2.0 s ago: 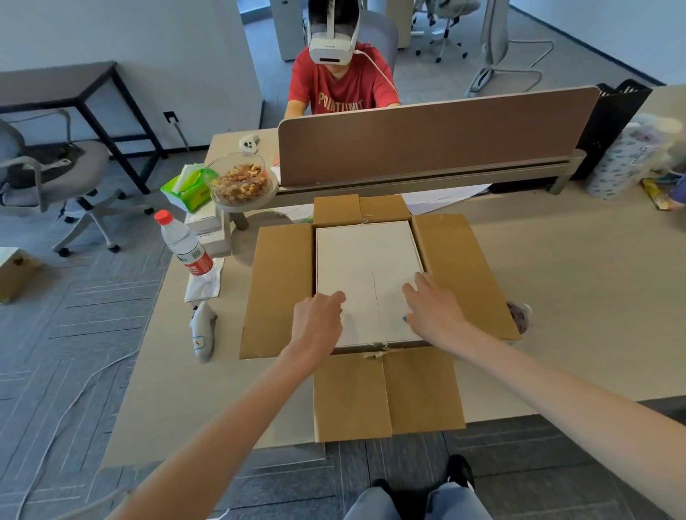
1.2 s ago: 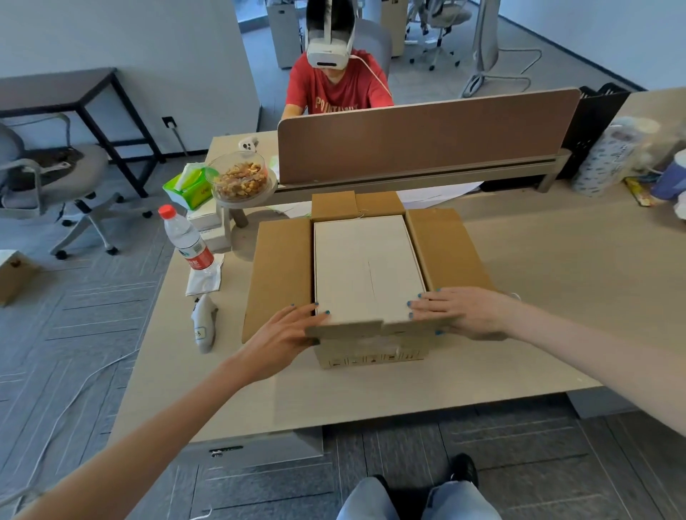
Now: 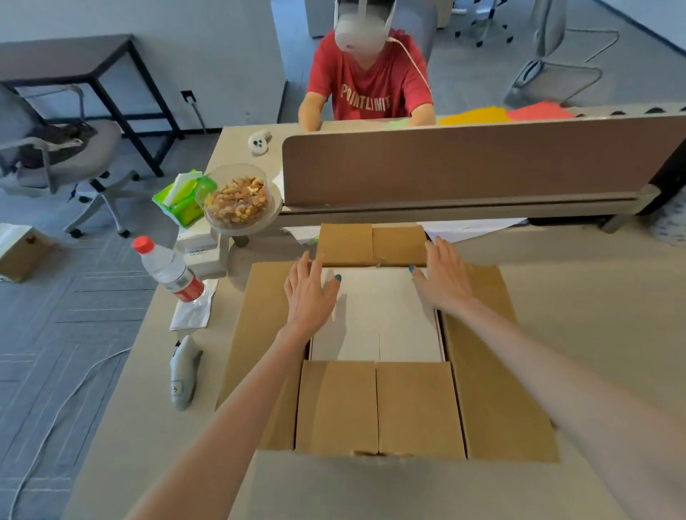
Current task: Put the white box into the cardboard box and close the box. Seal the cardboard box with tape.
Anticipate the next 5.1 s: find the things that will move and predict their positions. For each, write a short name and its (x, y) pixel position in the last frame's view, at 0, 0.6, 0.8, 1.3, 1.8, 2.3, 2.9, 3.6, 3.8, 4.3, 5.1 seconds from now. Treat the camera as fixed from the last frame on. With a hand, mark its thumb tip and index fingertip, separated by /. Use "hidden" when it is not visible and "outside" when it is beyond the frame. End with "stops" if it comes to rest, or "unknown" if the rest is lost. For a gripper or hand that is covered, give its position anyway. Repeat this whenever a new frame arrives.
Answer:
brown cardboard box: (377, 362) (377, 362) (377, 365) (377, 363) (373, 354) (378, 357) (394, 344) (420, 317) (418, 317) (424, 324) (427, 323)
roll of clear packing tape: (544, 410) (544, 410) (544, 410) (544, 410) (544, 410) (544, 410) (544, 410) (544, 410) (544, 410) (540, 413) (580, 314)
left hand: (334, 276)/(324, 253) (309, 240)/(330, 256) (325, 276)/(335, 262) (279, 271)/(254, 253) (272, 251)/(274, 225) (342, 290)/(359, 281) (374, 299)/(379, 274) (420, 293)/(421, 270) (437, 316)/(444, 297) (480, 365)/(486, 352) (530, 286)/(540, 284)
right hand: (415, 266)/(431, 240) (427, 239)/(422, 251) (418, 274)/(415, 262) (431, 263)/(450, 273) (417, 236)/(421, 238) (410, 276)/(405, 268) (410, 308)/(413, 275) (460, 299)/(460, 273) (501, 336)/(495, 314) (551, 432)/(534, 417) (565, 307)/(579, 303)

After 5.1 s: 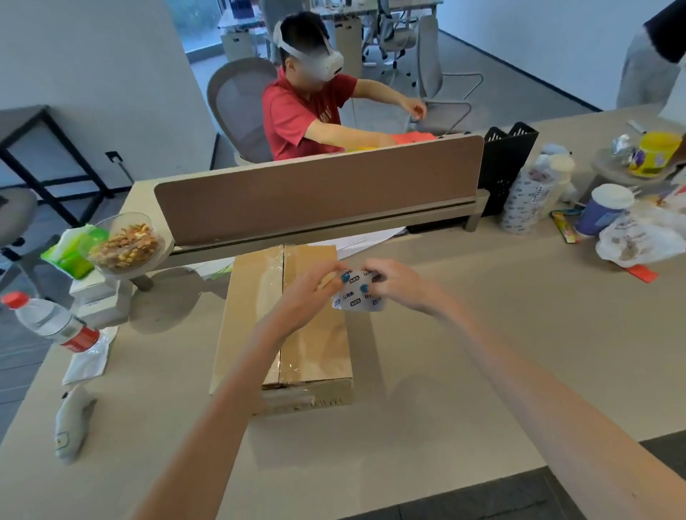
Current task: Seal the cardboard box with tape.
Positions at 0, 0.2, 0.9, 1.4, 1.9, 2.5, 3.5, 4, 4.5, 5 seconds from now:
brown cardboard box: (287, 325) (287, 325) (287, 325) (288, 320) (292, 330) (293, 367) stops
roll of clear packing tape: (358, 291) (334, 282) (267, 249) (270, 244) (275, 253) (305, 286) (298, 311) (298, 307) stops
small white box cutter: hidden hidden hidden hidden hidden (326, 280) (326, 257) (323, 277) (344, 289) (331, 272)
left hand: (342, 277)/(352, 275) (314, 277)/(321, 283) (265, 256)/(266, 264) (270, 255)/(270, 272) (273, 267)/(275, 272) (296, 295)/(292, 302) (307, 293)/(285, 304) (307, 294)/(285, 302) (304, 295)/(283, 300) (306, 283)/(285, 302)
right hand: (368, 290)/(363, 283) (340, 280)/(337, 265) (294, 248)/(301, 260) (289, 244)/(298, 246) (295, 255)/(305, 251) (322, 284)/(334, 287) (331, 258)/(330, 261) (323, 280)/(326, 288) (333, 298)/(348, 295) (323, 275)/(324, 285)

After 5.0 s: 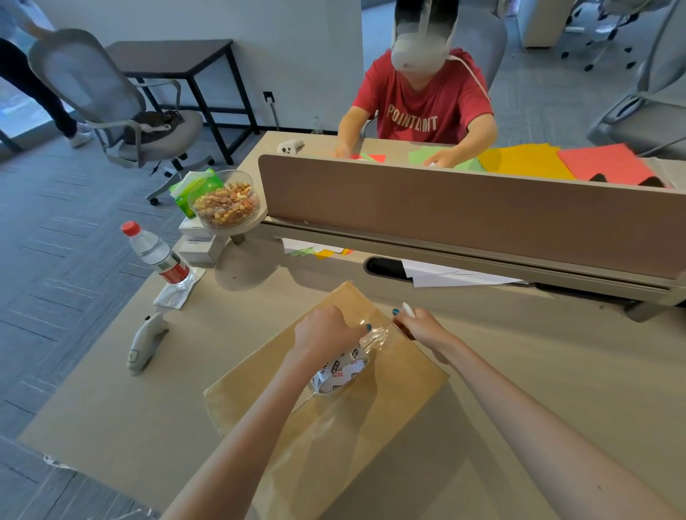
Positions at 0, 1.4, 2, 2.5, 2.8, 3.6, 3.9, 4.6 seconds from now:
brown cardboard box: (330, 402) (352, 365) (352, 358) (355, 356) (355, 359) (344, 354) (351, 352) (331, 351)
roll of clear packing tape: (340, 369) (294, 375) (240, 394) (218, 409) (225, 423) (228, 384) (229, 385) (234, 383)
small white box cutter: (408, 310) (423, 302) (429, 299) (431, 299) (431, 300) (398, 301) (354, 312) (274, 332)
left hand: (370, 322)/(337, 337) (312, 347)/(282, 366) (264, 355)/(237, 379) (260, 367)/(207, 380) (268, 382)/(218, 395) (269, 353)/(224, 360) (269, 353)/(225, 362) (242, 365)/(235, 369)
right hand: (397, 312)/(394, 322) (413, 304)/(415, 312) (423, 299)/(424, 308) (424, 299)/(425, 304) (425, 300)/(426, 307) (399, 304)/(406, 302) (350, 312)/(357, 319) (268, 332)/(274, 344)

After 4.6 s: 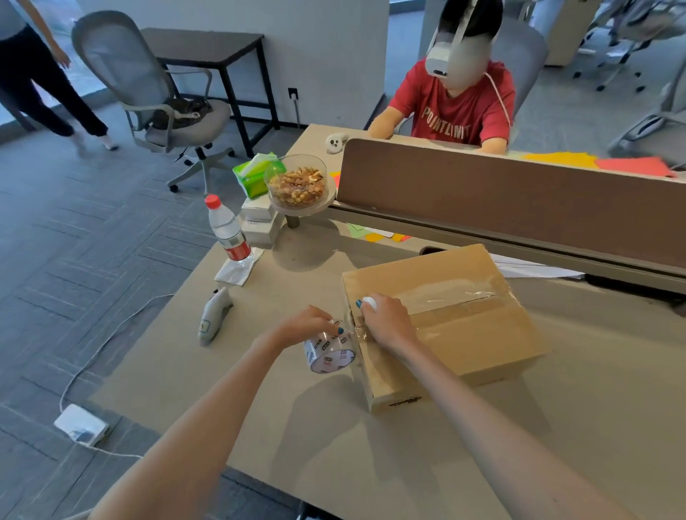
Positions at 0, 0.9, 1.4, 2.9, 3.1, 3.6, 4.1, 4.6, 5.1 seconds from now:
brown cardboard box: (437, 319) (421, 323) (416, 327) (403, 330) (403, 330) (415, 328) (416, 327) stops
roll of clear packing tape: (330, 350) (304, 355) (297, 367) (295, 360) (296, 359) (277, 361) (286, 351) (293, 335) (294, 320)
small white box cutter: (369, 303) (367, 305) (374, 305) hidden (346, 322) (363, 312) (371, 307) (329, 310) (334, 295)
left hand: (339, 333)/(327, 338) (321, 335)/(293, 342) (323, 336)/(297, 334) (315, 329)/(303, 337) (314, 330)/(303, 336) (292, 336)/(280, 340) (298, 321)/(289, 331) (295, 298)/(297, 315) (305, 300)/(307, 280)
right hand: (364, 303)/(367, 315) (360, 309)/(365, 316) (362, 311)/(372, 309) (336, 357)/(343, 352) (340, 326)/(348, 319) (347, 319)/(365, 305) (362, 317)/(370, 310) (298, 310)/(323, 314) (318, 299)/(321, 309)

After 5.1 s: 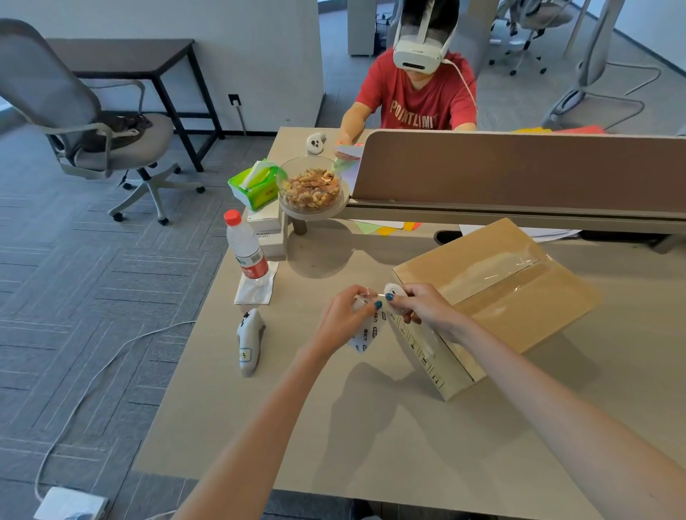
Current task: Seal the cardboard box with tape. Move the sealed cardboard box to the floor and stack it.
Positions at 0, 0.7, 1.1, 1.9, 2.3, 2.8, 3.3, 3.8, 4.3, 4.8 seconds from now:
brown cardboard box: (491, 300) (491, 300) (485, 300) (489, 306) (489, 306) (489, 302) (501, 305) (507, 305) (519, 300) (511, 247)
roll of clear packing tape: (364, 325) (366, 320) (349, 331) (349, 340) stops
small white box cutter: (394, 292) (388, 295) (377, 335) (384, 339) stops
left hand: (378, 301)/(373, 281) (374, 307)/(358, 286) (367, 336)/(364, 315) (391, 293)/(386, 296) (455, 301)/(410, 300) (437, 297)/(416, 285) (446, 281)/(421, 263) (453, 299)/(424, 277) (467, 293)/(438, 267) (434, 243)/(399, 211)
right hand: (389, 298)/(391, 308) (381, 297)/(400, 287) (421, 293)/(427, 290) (435, 314)/(441, 285) (516, 294)/(521, 268) (552, 277)/(564, 263) (565, 292)/(580, 295) (571, 298)/(572, 287) (591, 292)/(588, 284) (595, 234)/(587, 220)

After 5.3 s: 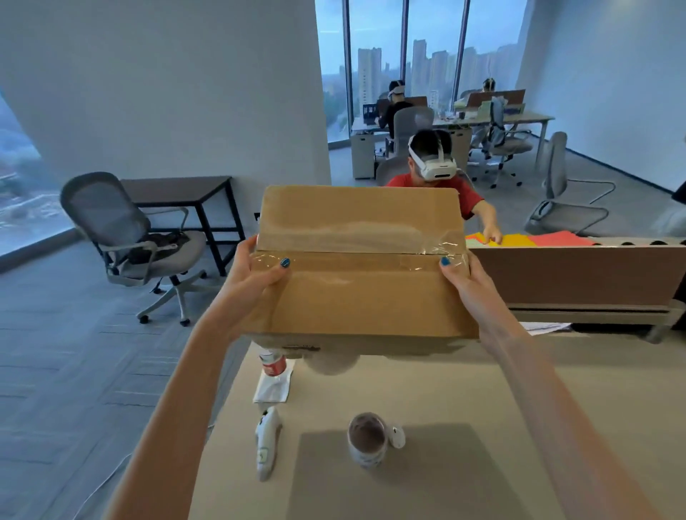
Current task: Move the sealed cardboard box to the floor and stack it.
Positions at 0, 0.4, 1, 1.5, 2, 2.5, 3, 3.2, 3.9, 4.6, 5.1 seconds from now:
brown cardboard box: (361, 268) (245, 232) (112, 243) outside (60, 349) (146, 385) (186, 431) (196, 437) (199, 436) (207, 438) (211, 435)
left hand: (286, 263)/(267, 236) (159, 232)/(142, 205) (22, 247)/(13, 225) outside (17, 341)/(27, 319) (121, 372)/(129, 354) (168, 407)/(177, 393) (178, 412)/(189, 398) (173, 408)/(179, 412) (198, 402)/(199, 389) (208, 409)/(207, 395)
right hand: (444, 257)/(447, 244) (323, 219)/(334, 206) (189, 223)/(202, 214) (60, 306)/(79, 292) (101, 358)/(126, 348) (172, 397)/(193, 391) (205, 442)/(217, 441) (214, 446)/(225, 445) (222, 442)/(225, 443) (210, 458)/(227, 466) (208, 465)/(212, 439)

